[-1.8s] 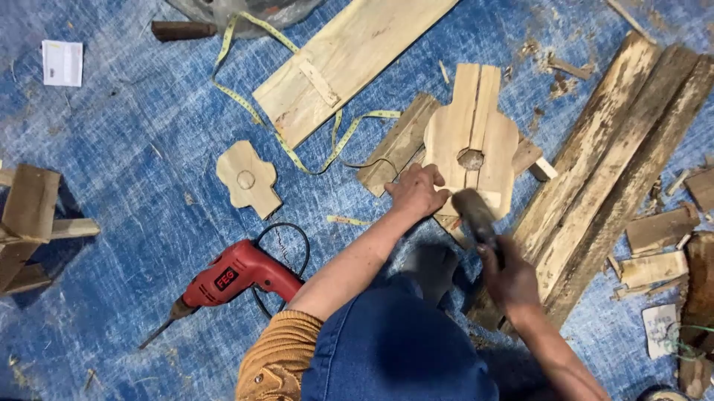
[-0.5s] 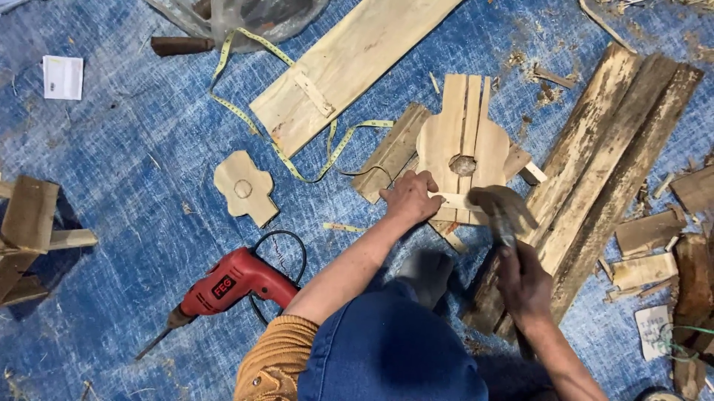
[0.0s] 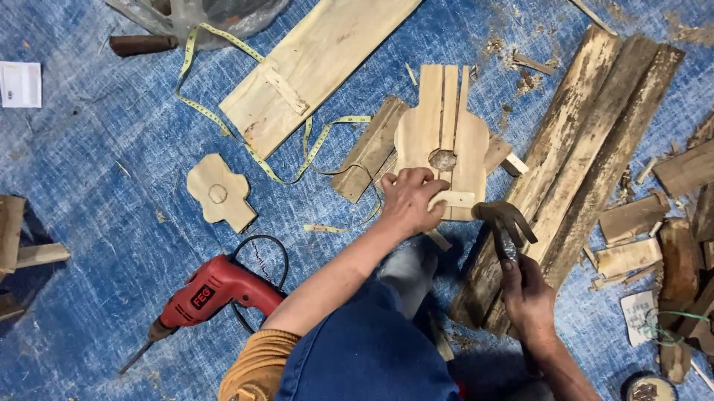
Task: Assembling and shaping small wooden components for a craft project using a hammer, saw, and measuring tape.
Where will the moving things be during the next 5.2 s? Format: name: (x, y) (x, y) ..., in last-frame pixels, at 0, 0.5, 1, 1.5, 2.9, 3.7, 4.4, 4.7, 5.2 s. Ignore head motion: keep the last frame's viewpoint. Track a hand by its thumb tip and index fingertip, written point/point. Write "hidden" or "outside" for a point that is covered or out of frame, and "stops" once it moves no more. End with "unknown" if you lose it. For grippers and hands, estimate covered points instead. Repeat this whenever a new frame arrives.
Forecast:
claw hammer: (508, 245) (503, 237) (512, 243) (513, 250) (606, 292) (595, 299) stops
large guitar-shaped wooden panel: (443, 150) (444, 149) (442, 152) (444, 151) (441, 145) (435, 155) (435, 152) (434, 151) (466, 132)
left hand: (439, 203)/(445, 186) (446, 202)/(448, 193) (448, 203)/(448, 194) (450, 202)/(449, 194) (378, 161)/(378, 155) (429, 91)/(411, 86) (431, 94)/(419, 91) (441, 86)/(422, 87) (453, 50)/(449, 39)
right hand: (507, 267)/(513, 258) (502, 254)/(509, 244) (516, 268)/(518, 253) (510, 269)/(511, 250) (598, 301)/(623, 302) (457, 223)/(454, 211) (459, 218)/(457, 209) (450, 220)/(450, 211) (487, 223)/(487, 201)

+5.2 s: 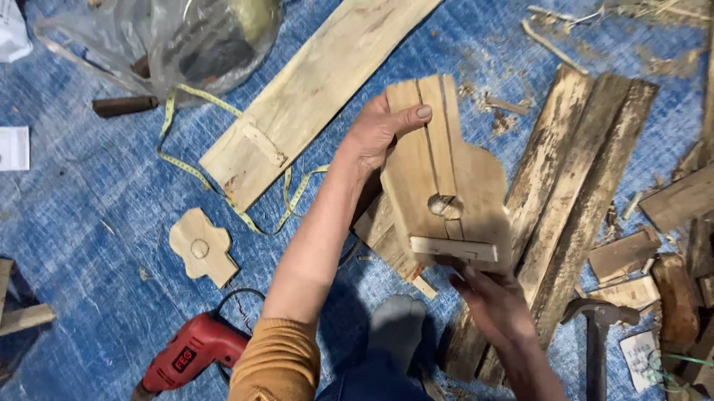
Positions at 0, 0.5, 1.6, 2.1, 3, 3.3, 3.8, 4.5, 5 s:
large guitar-shaped wooden panel: (444, 187) (541, 269) (467, 211) (427, 219) (426, 217) (423, 217) (421, 219) stops
left hand: (424, 115)/(421, 102) (523, 253)/(561, 200) (425, 153)/(435, 130) (383, 140)/(383, 137) (412, 181)/(393, 155) (402, 236)/(385, 215) (421, 305)/(419, 295) (415, 287)/(415, 287) (417, 286)/(416, 286)
right hand: (474, 272)/(473, 248) (528, 280)/(458, 262) (533, 256)/(530, 253) (469, 272)/(470, 261) (448, 278)/(451, 269) (446, 279)/(450, 270) (456, 273)/(447, 281) (447, 277)/(441, 284) (445, 275)/(437, 281)

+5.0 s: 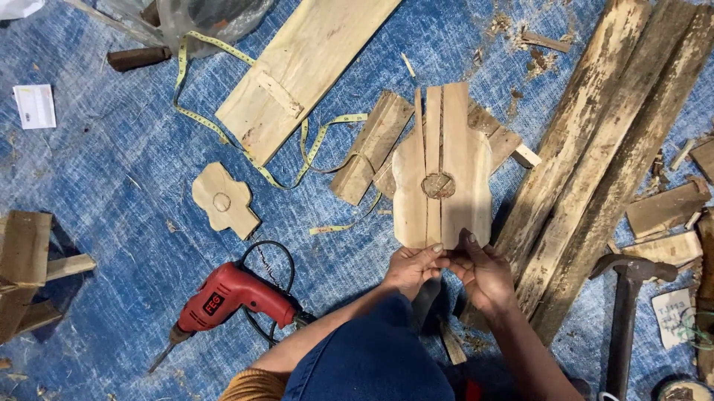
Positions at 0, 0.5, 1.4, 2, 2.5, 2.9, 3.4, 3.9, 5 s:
large guitar-shaped wooden panel: (441, 175) (440, 179) (440, 180) (441, 178) (448, 180) (448, 182) (448, 184) (452, 186) (466, 197)
left hand: (439, 247)/(438, 247) (387, 226)/(382, 224) (433, 108)/(418, 111) (445, 101)/(432, 100) (454, 107)/(445, 101) (456, 115)/(451, 99) (461, 124)/(441, 96) (468, 124)/(458, 107) (504, 160)/(491, 116)
right hand: (470, 236)/(461, 243) (499, 221)/(501, 226) (482, 229)/(484, 230) (477, 237)/(478, 228) (482, 240)/(485, 230) (483, 245)/(479, 231) (488, 249)/(489, 235) (475, 237)/(481, 225) (515, 137)/(507, 118)

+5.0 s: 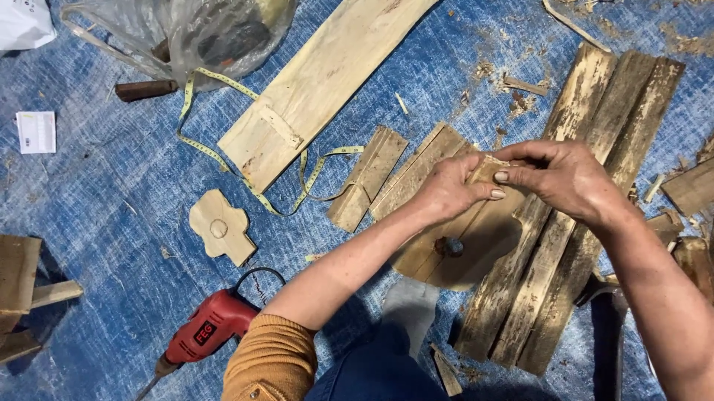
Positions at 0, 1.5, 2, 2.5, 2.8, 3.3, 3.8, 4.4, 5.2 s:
large guitar-shaped wooden panel: (461, 228) (492, 249) (641, 330) (674, 348) (682, 339) (513, 138) (456, 146) (437, 150) (435, 155)
left hand: (495, 196)/(482, 155) (399, 198)/(397, 177) (384, 238)/(386, 227) (462, 301)/(460, 279) (487, 277)/(478, 289) (380, 153)/(400, 158) (378, 140)/(397, 148) (413, 207)/(403, 197) (413, 213)/(406, 201)
right hand: (505, 175)/(497, 159) (525, 238)/(521, 222) outside outside outside (591, 128)/(583, 122) (450, 185)/(450, 179) (415, 234)/(410, 226) (434, 227)/(449, 215)

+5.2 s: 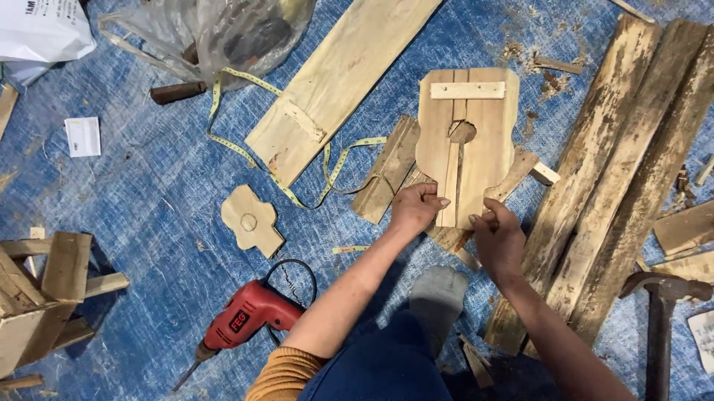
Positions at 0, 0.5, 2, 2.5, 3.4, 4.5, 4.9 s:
right hand: (467, 217)/(483, 204) (474, 198)/(481, 186) (469, 152)/(462, 147) (468, 153)/(462, 148) (468, 217)/(486, 199) (455, 216)/(485, 202) (455, 217)/(483, 200)

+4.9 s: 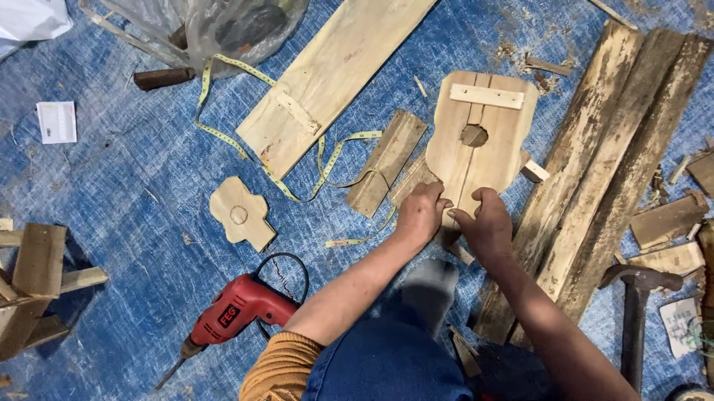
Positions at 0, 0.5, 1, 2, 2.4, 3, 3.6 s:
large guitar-shaped wooden panel: (476, 145) (475, 147) (468, 147) (476, 139) (483, 142) (478, 147) (493, 134)
left hand: (452, 203)/(442, 190) (446, 202)/(443, 192) (442, 205)/(442, 189) (442, 198)/(429, 188) (442, 195)/(430, 183) (447, 200)/(432, 186) (378, 181)/(368, 152)
right hand: (450, 213)/(476, 196) (440, 217)/(474, 196) (441, 215)/(473, 203) (434, 210)/(462, 195) (443, 209)/(469, 196) (444, 211)/(468, 206) (585, 331)/(600, 326)

